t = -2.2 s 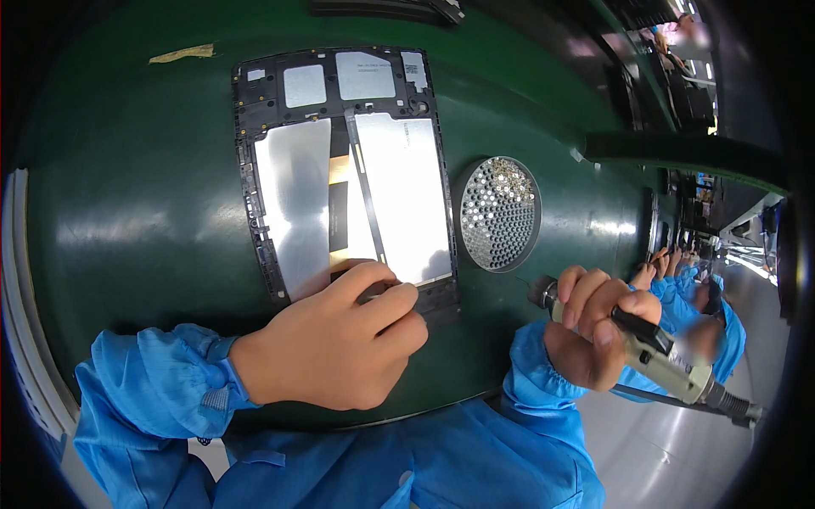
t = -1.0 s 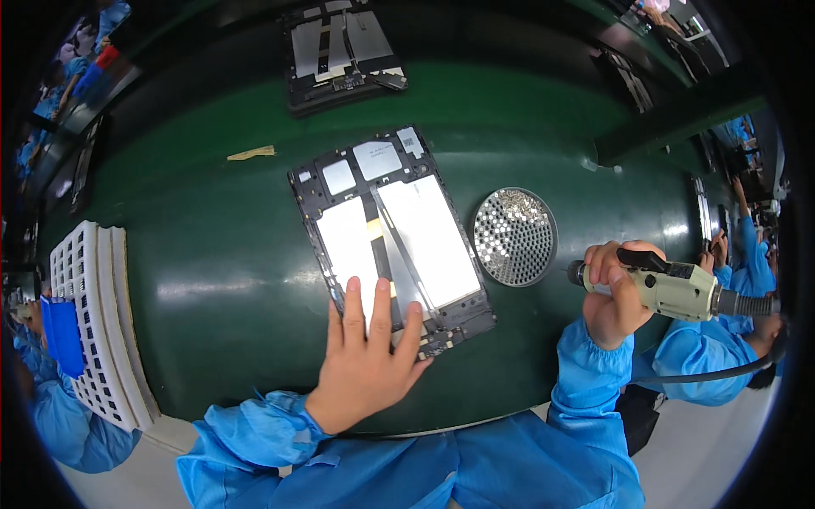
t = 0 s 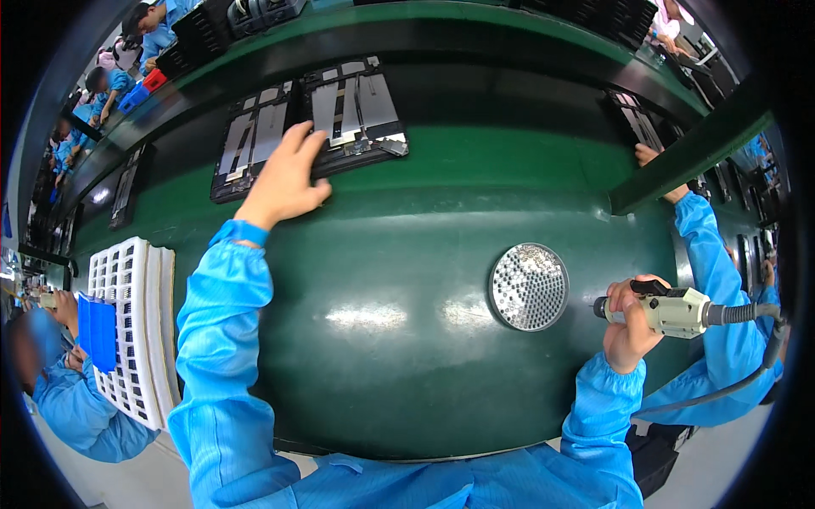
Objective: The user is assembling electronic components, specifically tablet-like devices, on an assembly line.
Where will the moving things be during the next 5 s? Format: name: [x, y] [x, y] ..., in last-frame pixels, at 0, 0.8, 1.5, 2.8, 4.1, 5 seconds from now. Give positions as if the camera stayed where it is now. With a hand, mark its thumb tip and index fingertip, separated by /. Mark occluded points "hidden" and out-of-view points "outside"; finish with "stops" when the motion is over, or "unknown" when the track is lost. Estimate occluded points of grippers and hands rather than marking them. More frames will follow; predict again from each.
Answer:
pale green electric screwdriver: [669, 312] [667, 319] [671, 317] [670, 317] [612, 308] [586, 387]
open black and silver tablet chassis: [354, 115] [368, 210] [419, 299] [419, 290] [415, 283] [414, 284]
left hand: [322, 182]/[322, 133] [329, 271]/[335, 241] [444, 398]/[460, 384] [445, 387]/[456, 373] [467, 385]/[486, 372] [471, 385]/[482, 369]
right hand: [628, 297]/[642, 278] [625, 303]/[641, 284] [621, 302]/[635, 280] [623, 305]/[637, 279] [555, 310]/[574, 280] [531, 394]/[552, 361]

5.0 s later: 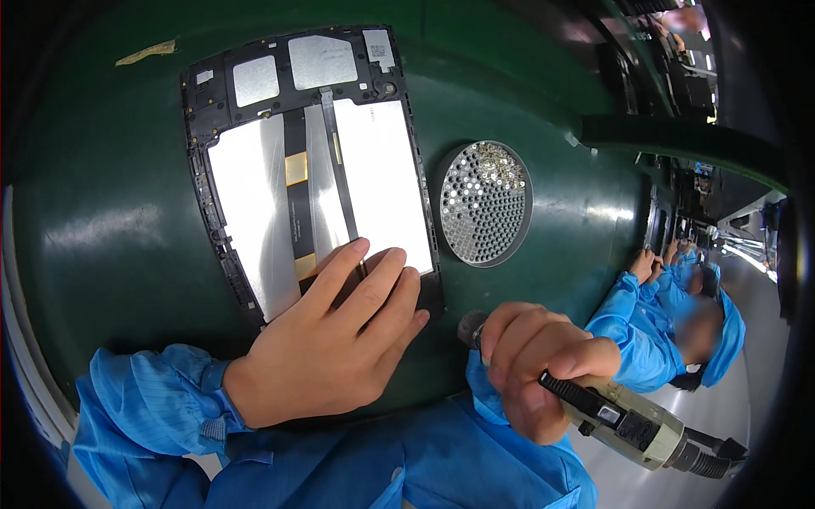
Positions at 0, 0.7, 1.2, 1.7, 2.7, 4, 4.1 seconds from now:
pale green electric screwdriver: [605, 410] [611, 392] [635, 314] [638, 322] [570, 450] [645, 330] [646, 331]
open black and silver tablet chassis: [312, 181] [314, 178] [312, 179] [312, 183] [310, 190] [344, 194] [341, 194]
left hand: [395, 338]/[409, 314] [396, 335]/[413, 315] [388, 333]/[412, 313] [380, 341]/[396, 325] [379, 348]/[384, 332] [364, 336]/[372, 328] [363, 335]/[372, 329]
right hand: [512, 392]/[562, 364] [525, 379]/[577, 346] [562, 291]/[595, 251] [564, 300]/[602, 258] [456, 420]/[506, 399] [590, 312]/[625, 275] [589, 311]/[625, 274]

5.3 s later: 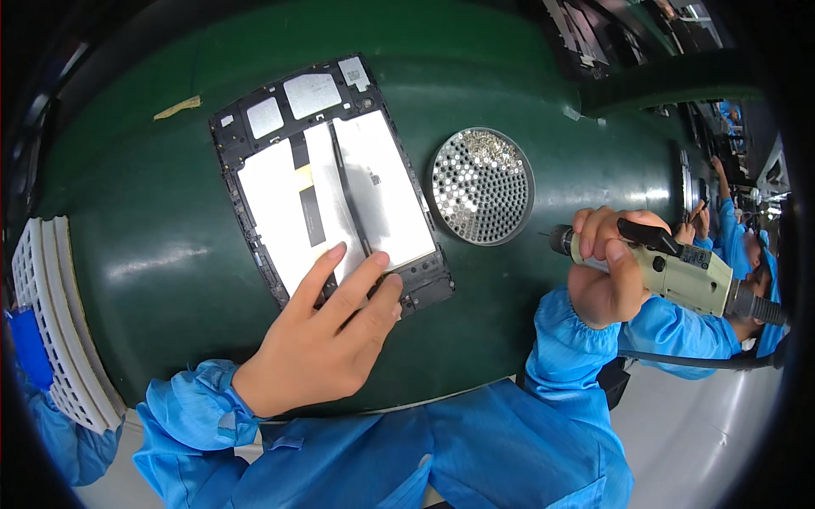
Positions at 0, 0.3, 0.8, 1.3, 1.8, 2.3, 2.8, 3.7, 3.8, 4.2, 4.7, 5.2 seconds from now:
pale green electric screwdriver: [669, 274] [672, 274] [668, 258] [634, 232] [623, 223] [694, 287] [677, 264] [644, 234] [643, 230] [654, 239] [664, 246] [667, 245]
round perforated metal screw tray: [481, 186] [481, 186] [481, 186] [481, 186] [481, 186] [479, 190] [486, 224] [494, 219] stops
open black and silver tablet chassis: [330, 193] [298, 49] [198, 13] stops
open black and silver tablet chassis: hidden [546, 16] [546, 16] [546, 16] [546, 16] [546, 16] [546, 16] outside outside outside [343, 178] [350, 181]
left hand: [375, 335]/[385, 314] [295, 144]/[316, 117] [329, 112]/[334, 102] [341, 141]/[346, 136] [346, 155]/[346, 152] [442, 234]/[482, 124] [471, 272]/[500, 167] [500, 29]/[523, 11] [497, 12]/outside [456, 8]/outside [321, 289]/[338, 232] [343, 311]/[371, 286]
right hand: [616, 252]/[637, 210] [612, 248]/[637, 214] [610, 234]/[633, 201] [545, 215]/[583, 168] [536, 211]/[569, 163] [639, 258]/[675, 209] [627, 232]/[650, 207] [604, 210]/[623, 191] [604, 207]/[624, 191] [616, 212]/[634, 197] [619, 218]/[633, 194] [622, 219]/[635, 192]

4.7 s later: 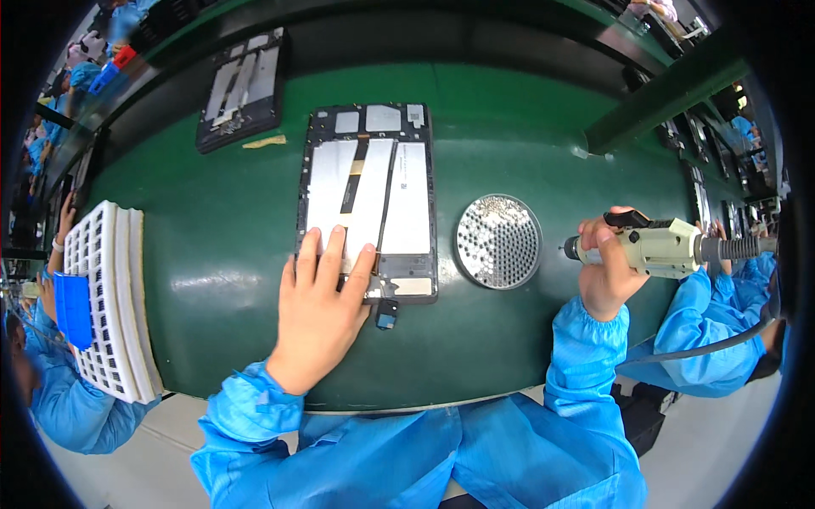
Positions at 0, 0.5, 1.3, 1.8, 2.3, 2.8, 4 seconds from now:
pale green electric screwdriver: [652, 248] [653, 246] [648, 247] [648, 250] [534, 272] [496, 259] [568, 225]
left hand: [353, 298]/[368, 250] [369, 315]/[392, 294] [403, 307]/[412, 292] [396, 311]/[409, 291] [417, 304]/[435, 280] [419, 303]/[431, 283] [405, 310]/[433, 292]
right hand: [604, 230]/[616, 207] [605, 230]/[616, 203] [601, 231]/[612, 205] [608, 234]/[619, 202] [488, 289]/[505, 241] [469, 285]/[483, 240] [526, 233]/[547, 190]

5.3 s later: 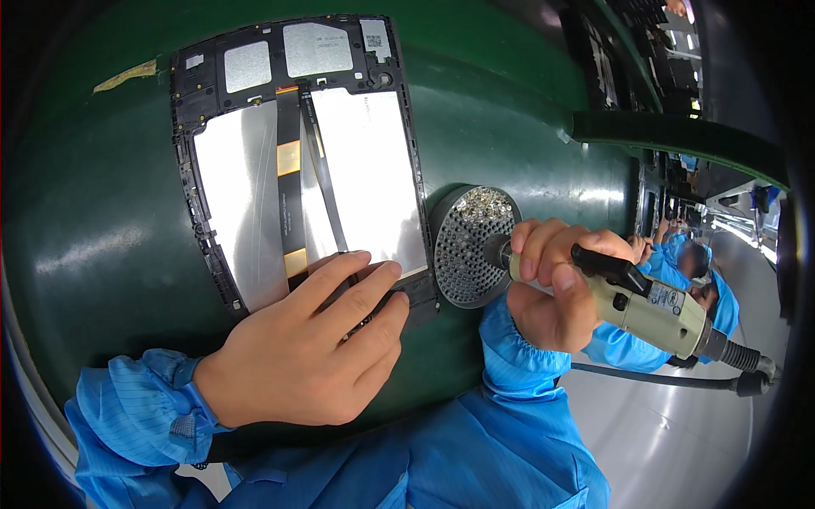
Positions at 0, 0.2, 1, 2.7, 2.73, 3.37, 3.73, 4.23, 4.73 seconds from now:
pale green electric screwdriver: [627, 302] [622, 305] [568, 452] [640, 324] [639, 323] [644, 321] [633, 296] [651, 236] [637, 295]
open black and silver tablet chassis: [306, 176] [302, 177] [292, 189] [319, 183] [317, 183] [315, 99] hidden hidden hidden
left hand: [376, 342]/[383, 334] [375, 343]/[378, 335] [370, 348]/[375, 335] [351, 351]/[367, 343] [351, 351]/[365, 343] [313, 264]/[338, 241] [317, 70]/[356, 22] [434, 291]/[492, 201] [423, 265]/[451, 176]
right hand: [566, 278]/[604, 235] [559, 280]/[597, 236] [477, 433]/[531, 405] [598, 308]/[631, 271] [597, 308]/[630, 271] [597, 296]/[627, 266] [587, 270]/[613, 244] [625, 232]/[628, 185] [562, 266]/[593, 225]

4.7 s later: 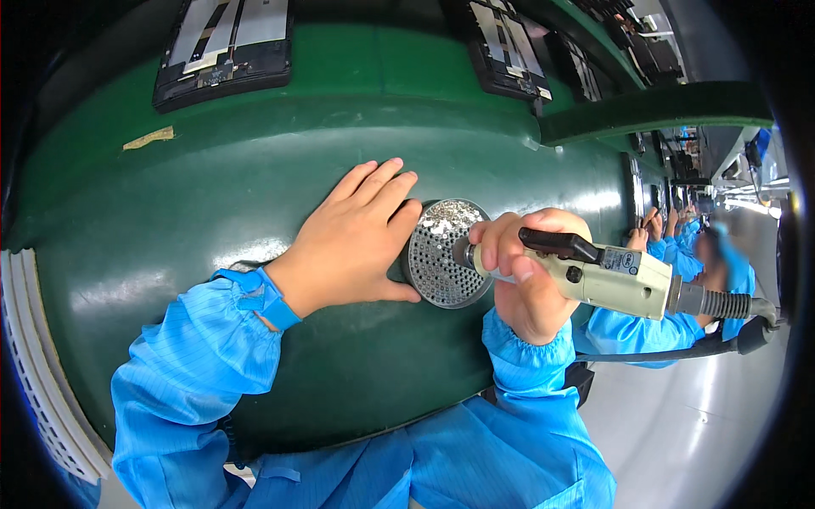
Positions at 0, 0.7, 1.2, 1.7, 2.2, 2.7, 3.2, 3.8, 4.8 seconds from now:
pale green electric screwdriver: [601, 276] [593, 269] [594, 277] [613, 287] [618, 263] [591, 252] [586, 243] [614, 256] [617, 258]
open black and silver tablet chassis: [507, 43] [507, 43] [507, 43] [507, 43] [507, 43] [472, 10] outside [285, 281] [288, 292]
right hand: [512, 261]/[538, 215] [499, 257]/[521, 211] [495, 265]/[519, 215] [537, 275]/[567, 217] [565, 250]/[592, 218] [546, 242]/[574, 212] [542, 235]/[569, 212] [565, 242]/[582, 215] [569, 244]/[580, 214]

